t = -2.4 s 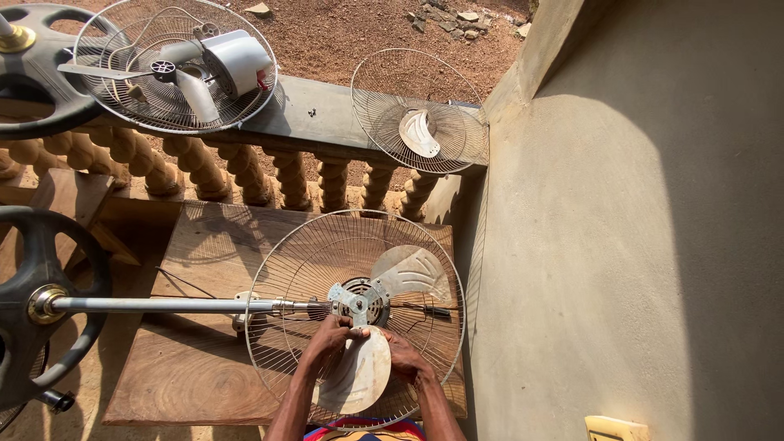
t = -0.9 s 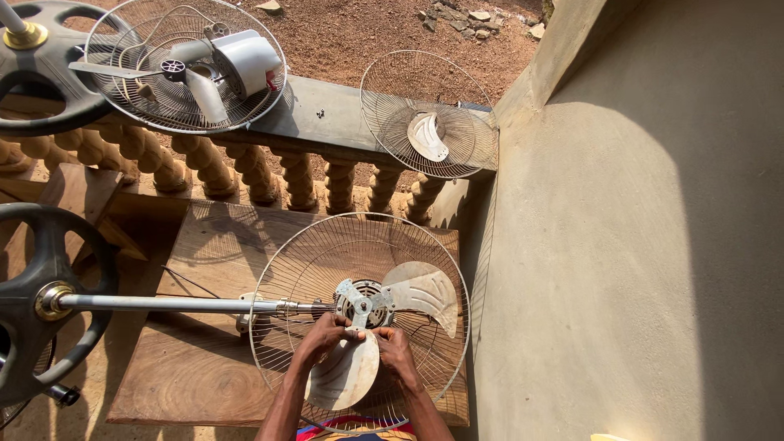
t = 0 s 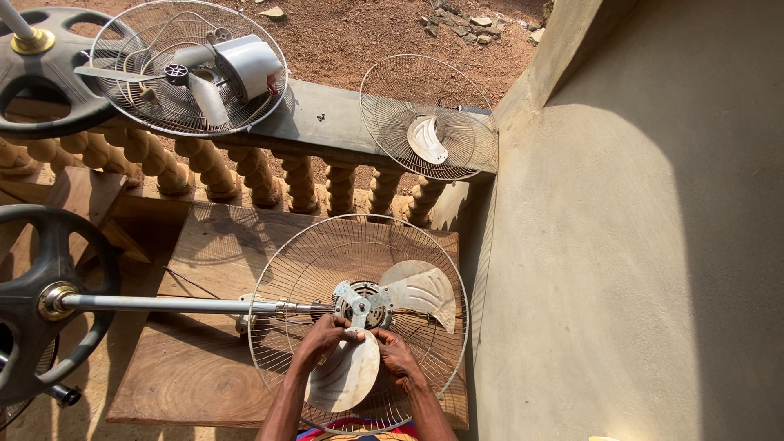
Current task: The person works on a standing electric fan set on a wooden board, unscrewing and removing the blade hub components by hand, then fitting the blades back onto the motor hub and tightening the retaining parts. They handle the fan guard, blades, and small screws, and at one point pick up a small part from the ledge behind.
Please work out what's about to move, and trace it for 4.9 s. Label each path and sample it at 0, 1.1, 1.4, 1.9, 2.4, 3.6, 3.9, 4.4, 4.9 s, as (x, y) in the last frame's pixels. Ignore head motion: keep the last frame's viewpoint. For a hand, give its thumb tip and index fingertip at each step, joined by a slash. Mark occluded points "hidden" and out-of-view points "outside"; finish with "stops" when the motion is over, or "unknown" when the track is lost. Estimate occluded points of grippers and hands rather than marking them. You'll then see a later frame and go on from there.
left hand: (360, 336)/(352, 340) (360, 336)/(353, 339) (361, 335)/(353, 338) (361, 334)/(355, 338) (364, 334)/(358, 336) (348, 341)/(357, 333) (347, 339)/(359, 335) (341, 350)/(356, 345) (353, 327)/(356, 316)
right hand: (365, 339)/(361, 337) (365, 334)/(356, 338) (368, 336)/(358, 337) (379, 323)/(361, 342) (375, 322)/(363, 346) (392, 324)/(401, 313) (381, 333)/(384, 325) (348, 347)/(353, 347) (339, 377)/(347, 379)

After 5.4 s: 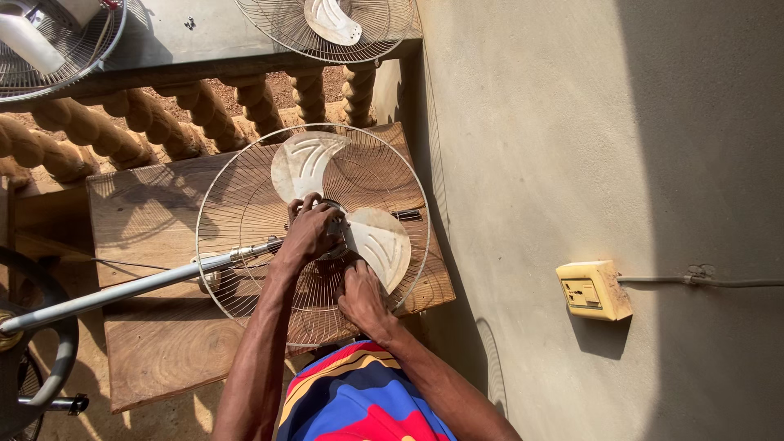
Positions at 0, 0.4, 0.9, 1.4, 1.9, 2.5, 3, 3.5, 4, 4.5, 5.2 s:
two-blade metal fan rotor with three-arm hub: (331, 220) (322, 216) (316, 223) (314, 226) (316, 229) (321, 237) (324, 249) (326, 253) (326, 250) (326, 247) (322, 245)
left hand: (336, 237)/(339, 214) (342, 212)/(328, 198) (327, 201)/(319, 198) (323, 203)/(303, 208) (323, 207)/(296, 212) (330, 214)/(302, 215) (337, 224)/(311, 225) (339, 228)/(314, 228) (341, 223)/(315, 223) (340, 218)/(315, 217) (339, 216)/(313, 214)
right hand: (345, 292)/(352, 284) (352, 239)/(354, 240) (332, 197)/(331, 194) (329, 209)/(327, 202) (327, 208)/(324, 203) (334, 213)/(330, 209) (342, 224)/(340, 220) (345, 230)/(341, 223) (345, 225)/(342, 221) (347, 221)/(342, 219) (342, 217)/(339, 215)

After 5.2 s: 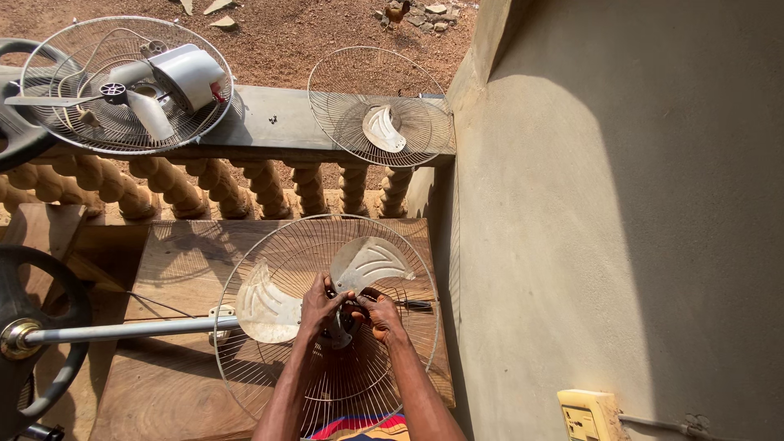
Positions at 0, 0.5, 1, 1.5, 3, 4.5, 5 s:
black-handled screwdriver: (410, 304) (410, 304) (410, 304) (410, 304) (410, 304) (411, 309) (461, 285)
left hand: (354, 292)/(331, 285) (356, 293)/(331, 286) (358, 292)/(336, 283) (361, 296)/(340, 286) (357, 296)/(337, 281) (331, 281)/(311, 279) (333, 283)/(327, 278)
right hand: (357, 294)/(355, 292) (358, 293)/(354, 293) (359, 296)/(354, 294) (364, 296)/(356, 298) (359, 303)/(361, 302) (422, 295)/(426, 287) (460, 287)/(464, 288)

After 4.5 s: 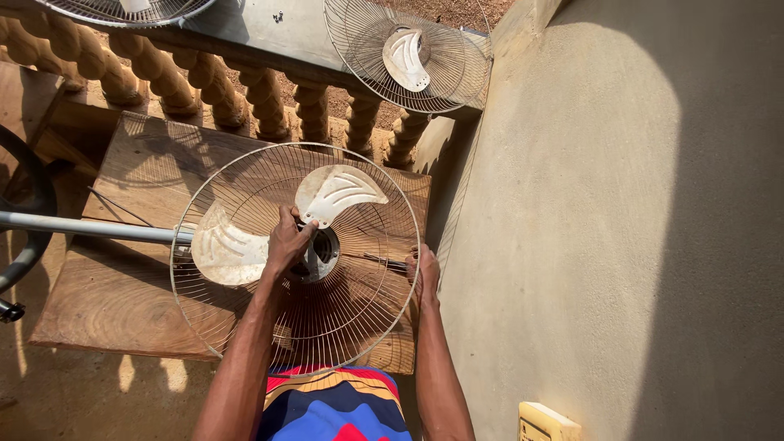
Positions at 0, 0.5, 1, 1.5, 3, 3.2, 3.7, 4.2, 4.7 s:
two-blade metal fan rotor with three-arm hub: (304, 246) (315, 243) (317, 244) (323, 242) stops
black-handled screwdriver: (394, 265) (451, 253) (338, 230) (328, 223) hidden hidden hidden hidden hidden
left hand: (315, 220)/(295, 213) (317, 222)/(313, 215) (311, 226)/(311, 227) (315, 226)/(317, 221) stops
right hand: (408, 254)/(415, 247) (449, 256)/(454, 257) (331, 231)/(332, 226) (323, 227)/(326, 223) (306, 186)/(312, 197) (305, 182)/(311, 189) (305, 182)/(313, 196) (310, 186)/(313, 190) (316, 181)/(318, 191)

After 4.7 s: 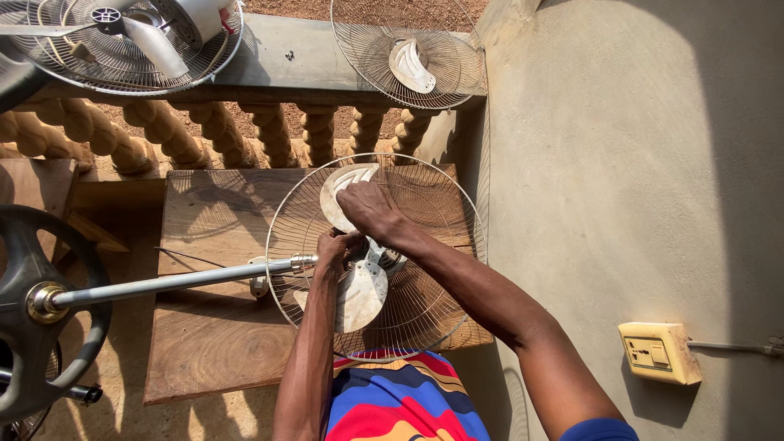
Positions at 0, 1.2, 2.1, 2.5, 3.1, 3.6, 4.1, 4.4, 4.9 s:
right hand: (352, 196)/(357, 205) (358, 202)/(366, 205) (360, 203)/(365, 207) (356, 200)/(362, 209) (342, 196)/(349, 205) (358, 195)/(373, 199) (372, 202)/(381, 201) (367, 198)/(378, 200) (365, 198)/(376, 202)

